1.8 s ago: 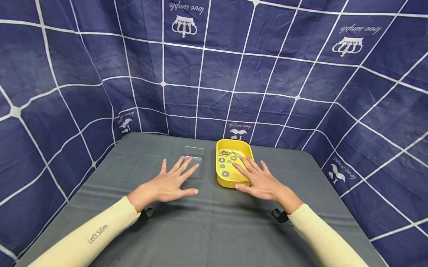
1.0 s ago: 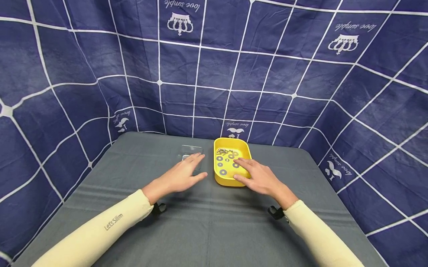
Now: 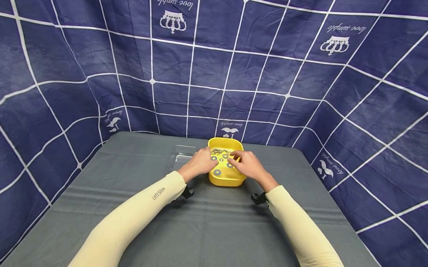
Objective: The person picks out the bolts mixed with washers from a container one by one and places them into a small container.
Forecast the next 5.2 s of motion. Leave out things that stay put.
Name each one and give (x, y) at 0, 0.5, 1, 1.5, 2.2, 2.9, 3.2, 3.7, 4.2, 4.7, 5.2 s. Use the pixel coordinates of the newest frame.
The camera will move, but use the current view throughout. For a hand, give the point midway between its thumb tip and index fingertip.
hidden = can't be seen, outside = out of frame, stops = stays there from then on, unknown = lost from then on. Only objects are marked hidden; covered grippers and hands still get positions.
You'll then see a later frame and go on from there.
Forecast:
right hand: (227, 159) (226, 155) (225, 151) (219, 149) (219, 147) (220, 150) (220, 150) (219, 155) (220, 157) stops

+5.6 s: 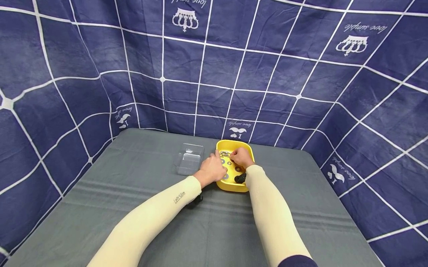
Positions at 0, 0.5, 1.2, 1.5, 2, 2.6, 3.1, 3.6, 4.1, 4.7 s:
small silver bolt: hidden hidden hidden hidden (230, 151) (229, 146) (224, 144) (219, 142) (215, 142) (210, 140)
left hand: (219, 160) (219, 162) (219, 162) (219, 162) (219, 160) (215, 155) (203, 150) (194, 150) (186, 152) (181, 151)
right hand: (229, 160) (229, 160) (229, 157) (229, 155) (229, 152) (229, 147) (226, 145) (221, 144) (216, 143) (211, 142)

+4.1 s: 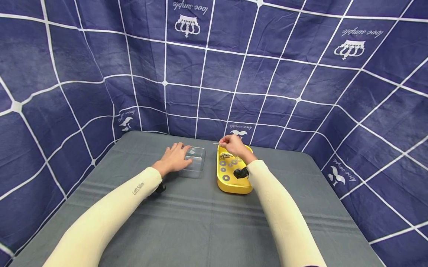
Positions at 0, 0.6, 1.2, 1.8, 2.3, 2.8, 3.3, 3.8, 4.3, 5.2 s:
small silver bolt: (216, 144) (211, 142) (204, 142) (199, 145) (195, 148) (193, 151) (195, 161) stops
right hand: (217, 145) (212, 144) (205, 143) (200, 146) (196, 149) (192, 152) (193, 151) (197, 150) (205, 148) (220, 148)

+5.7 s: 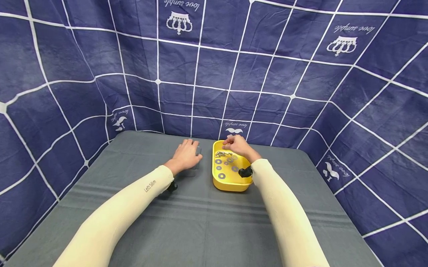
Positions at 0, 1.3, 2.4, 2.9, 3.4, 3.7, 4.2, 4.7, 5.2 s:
left hand: (196, 149) (214, 152) (214, 155) stops
right hand: (221, 147) (235, 150) (236, 151) (230, 149) (227, 150) (226, 150) (227, 150) (229, 155) (231, 156)

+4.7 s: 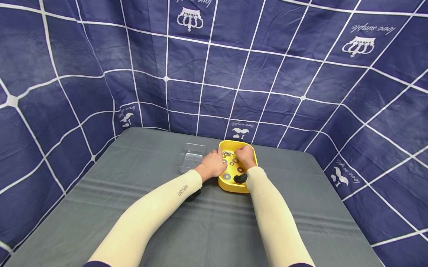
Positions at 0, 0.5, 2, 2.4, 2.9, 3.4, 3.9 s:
right hand: (235, 155) (237, 156) (238, 157) (238, 156) (238, 153) (234, 150) (230, 147)

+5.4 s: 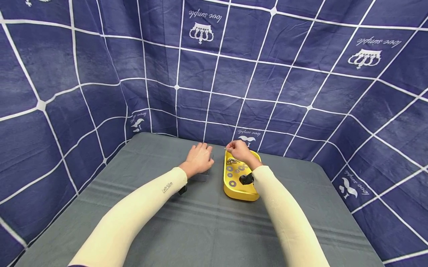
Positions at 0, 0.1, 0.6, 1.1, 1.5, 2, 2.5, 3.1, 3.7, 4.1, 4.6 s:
small silver bolt: (225, 148) (224, 149) (218, 150) (215, 149) (212, 149) (210, 149) (204, 150) (198, 152) (201, 154) (203, 165) (203, 165)
left hand: (207, 156) (206, 156) (202, 157) (197, 157) (193, 156) stops
right hand: (225, 150) (224, 150) (219, 151) (216, 150) (213, 150) (210, 150) (204, 151) (198, 153) (200, 154) (203, 154) (209, 153)

